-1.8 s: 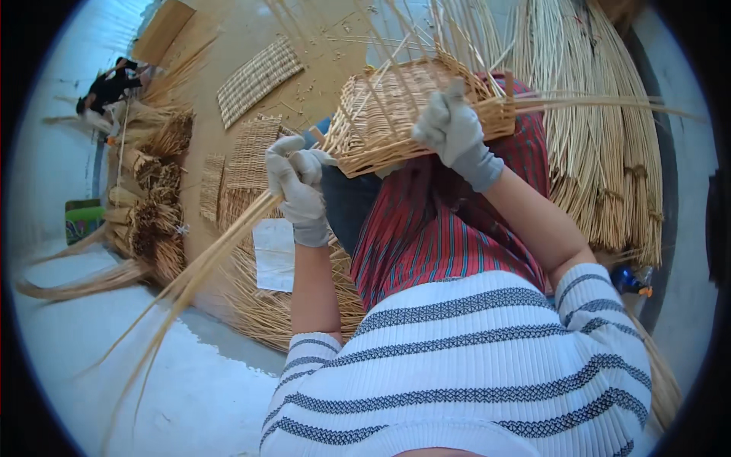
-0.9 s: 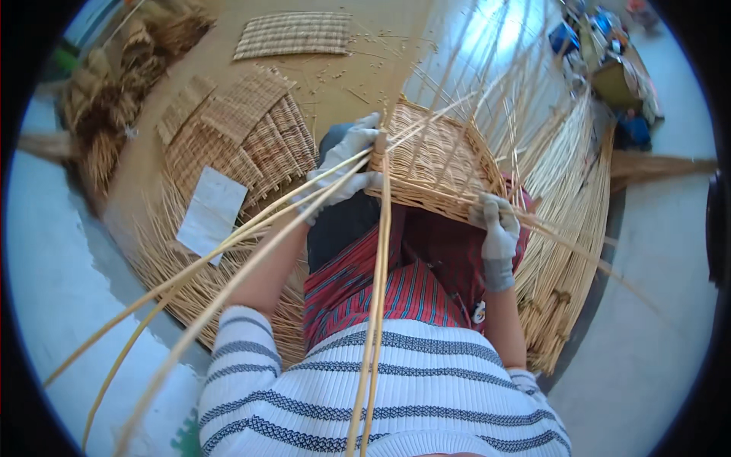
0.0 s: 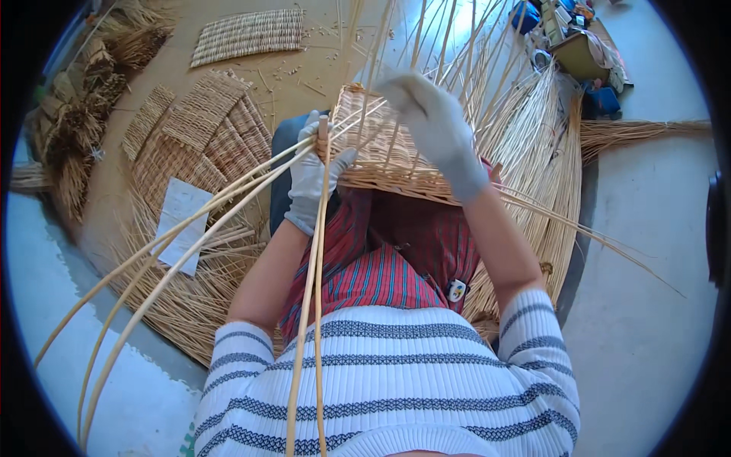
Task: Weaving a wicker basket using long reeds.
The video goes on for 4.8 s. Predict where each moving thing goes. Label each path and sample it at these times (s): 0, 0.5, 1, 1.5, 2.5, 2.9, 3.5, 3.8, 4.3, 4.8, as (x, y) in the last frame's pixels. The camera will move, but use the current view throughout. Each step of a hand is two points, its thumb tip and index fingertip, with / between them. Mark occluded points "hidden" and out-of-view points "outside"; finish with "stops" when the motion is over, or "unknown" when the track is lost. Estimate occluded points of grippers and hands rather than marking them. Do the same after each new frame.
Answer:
wicker basket: (394, 154) (400, 147) (388, 143) (399, 146) (396, 145) (406, 142) (407, 154) (405, 149) (404, 150) (398, 137)
left hand: (352, 155)/(323, 123) (348, 154)/(324, 126) (338, 173)/(335, 151) (394, 152)/(387, 161) (437, 153)/(422, 158) (388, 180)/(386, 160) (310, 176)/(297, 139) (318, 179)/(298, 150) (307, 178)/(303, 142) (357, 166)/(343, 136)
right hand: (395, 106)/(385, 96) (382, 50)/(402, 6) (470, 159)/(466, 146) (444, 95)/(468, 64) (505, 123)/(509, 102) (435, 171)/(432, 156) (348, 82)/(371, 85) (337, 64)/(328, 71) (383, 110)/(363, 112) (428, 168)/(425, 165)

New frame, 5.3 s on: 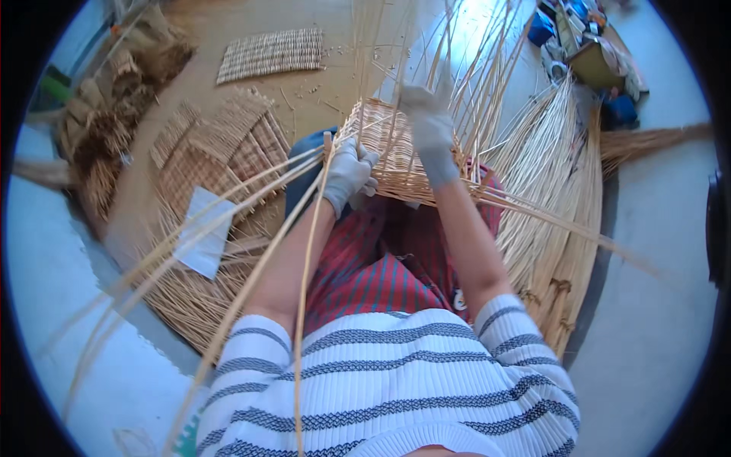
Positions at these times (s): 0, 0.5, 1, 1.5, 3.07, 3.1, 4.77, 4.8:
wicker basket: (394, 154) (400, 155) (397, 156) (407, 162) (406, 158) (408, 158) (390, 153) (393, 155)
left hand: (378, 156)/(367, 157) (377, 144)/(357, 143) (421, 166)/(412, 176) (435, 135)/(416, 124) (328, 157)/(326, 132) (309, 149)/(316, 132) (344, 178)/(327, 154) (347, 191)/(337, 158)
right hand: (416, 111)/(426, 84) (464, 174)/(456, 168) (453, 119)/(466, 91) (498, 192)/(497, 187) (326, 291)/(338, 283) (349, 278)/(358, 274) (428, 197)/(422, 194) (408, 205)/(412, 188)

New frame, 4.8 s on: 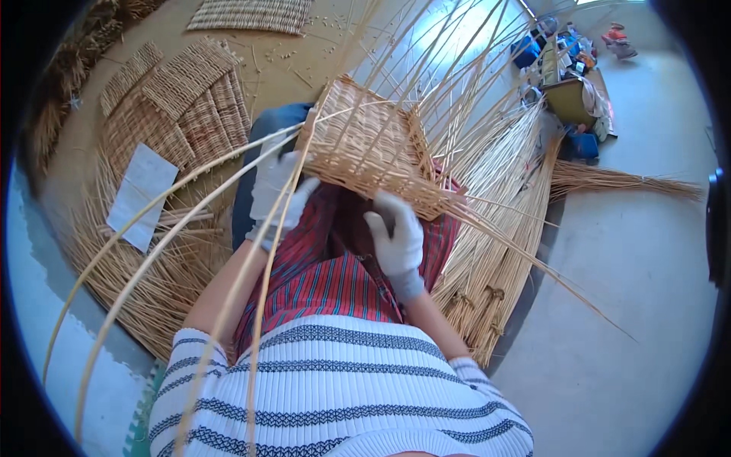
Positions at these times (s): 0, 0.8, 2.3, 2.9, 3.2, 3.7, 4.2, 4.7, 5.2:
wicker basket: (371, 146) (377, 151) (400, 157) (379, 149) (383, 149) (393, 155) (384, 144) (379, 142) (391, 151)
left hand: (311, 175)/(309, 138) (318, 159)/(326, 139) (400, 137)/(389, 118) (418, 177)/(411, 167) (307, 149)/(293, 133) (295, 176)/(296, 147) (336, 170)/(348, 148) (354, 145)/(352, 146) (380, 141)/(365, 132)
right hand: (379, 204)/(386, 187) (343, 189)/(348, 160) (452, 198)/(452, 196) (445, 215)/(453, 201) (390, 202)/(405, 182) (282, 266)/(265, 257) (414, 173)/(415, 168) (431, 149)/(445, 133) (455, 188)/(454, 181)

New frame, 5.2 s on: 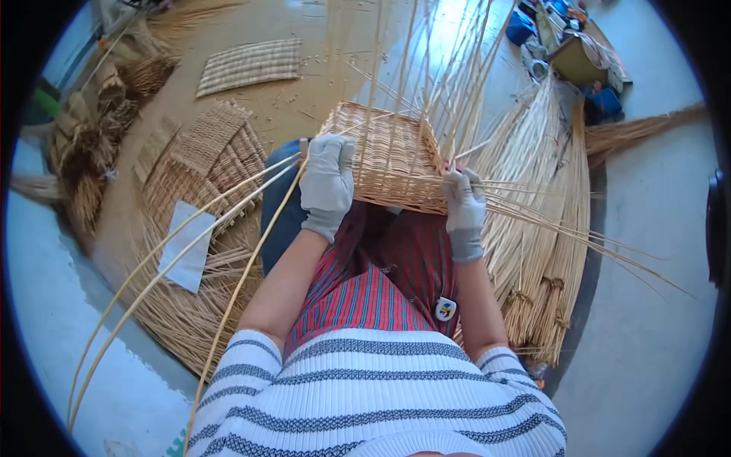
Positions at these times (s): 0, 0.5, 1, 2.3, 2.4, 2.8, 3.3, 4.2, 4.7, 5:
wicker basket: (383, 158) (377, 157) (377, 159) (450, 152) (458, 161) (458, 142) (380, 158) (378, 170) (388, 166) (388, 166)
white tape measure: (445, 308) (445, 308) (445, 308) (445, 308) (445, 308) (445, 308) (445, 308) (445, 308) (444, 282) (405, 251)
left hand: (366, 151)/(353, 147) (398, 167)/(391, 178) (416, 149)/(416, 139) (416, 66)/(424, 92) (420, 72)/(430, 96) (403, 55)/(413, 70) (280, 138)/(284, 131) (411, 204)/(433, 171) (418, 280)/(424, 270) (348, 233)/(347, 234)
right hand: (460, 177)/(458, 170) (464, 153)/(471, 134) (490, 189)/(491, 192) (522, 142)/(515, 153) (527, 151)/(519, 160) (528, 138)/(523, 150) (469, 146)/(474, 152) (437, 237)/(458, 198) (427, 282)/(453, 248) (407, 253)/(413, 239)

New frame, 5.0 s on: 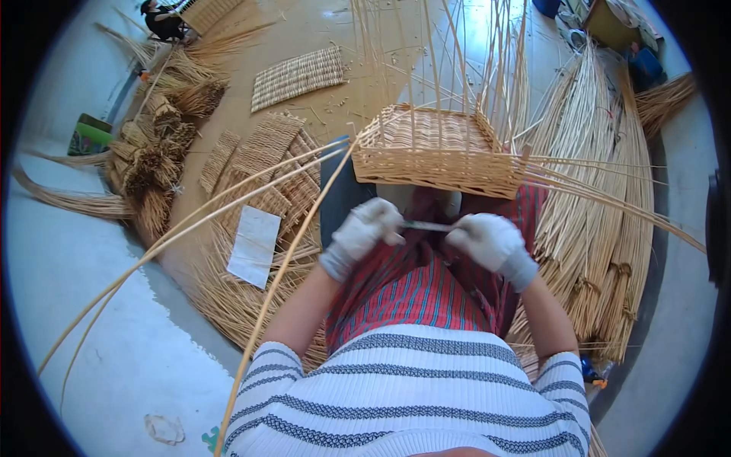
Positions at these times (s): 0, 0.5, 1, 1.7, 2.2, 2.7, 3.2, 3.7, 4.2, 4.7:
white tape measure: (455, 232) (447, 126) (543, 154) (513, 228) (488, 274) stops
left hand: (396, 217)/(396, 219) (356, 131)/(359, 121) (343, 126)/(350, 119) (425, 200)/(423, 191) (498, 200)/(512, 145) (498, 197)/(512, 146) (437, 127)/(437, 135) (474, 179)/(479, 166) (335, 179)/(337, 169) (329, 142)/(347, 132)
right hand: (455, 234)/(462, 220) (446, 124)/(458, 127) (541, 154)/(547, 156) (477, 270)/(476, 252) (562, 177)/(561, 173) (553, 187)/(553, 185) (497, 157)/(510, 155) (510, 144)/(522, 143) (306, 274)/(289, 258) (446, 154)/(424, 167)

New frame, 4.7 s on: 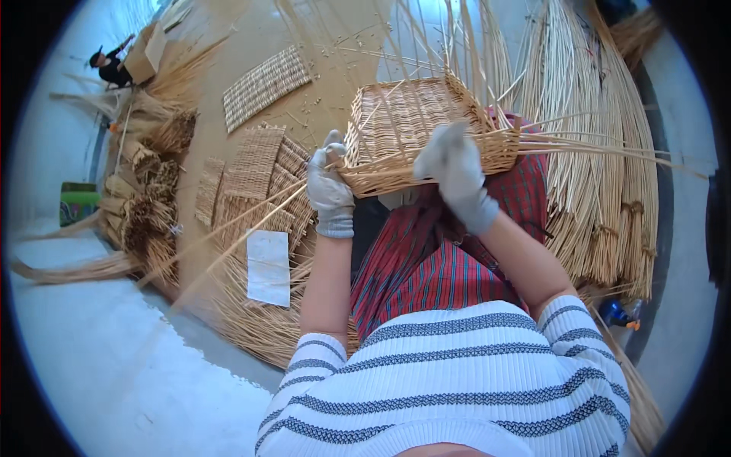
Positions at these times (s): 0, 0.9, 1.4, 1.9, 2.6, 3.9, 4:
left hand: (316, 151)/(332, 136) (378, 158)/(355, 148) (373, 151)/(360, 155) (366, 158)/(354, 147) (416, 150)/(412, 144) (458, 123)/(451, 125) (460, 123)/(453, 126)
right hand: (448, 144)/(426, 162) (457, 132)/(454, 124) (340, 78)/(328, 69) (333, 51)/(328, 47) (483, 122)/(478, 122) (470, 55)/(465, 23) (485, 62)/(486, 30)

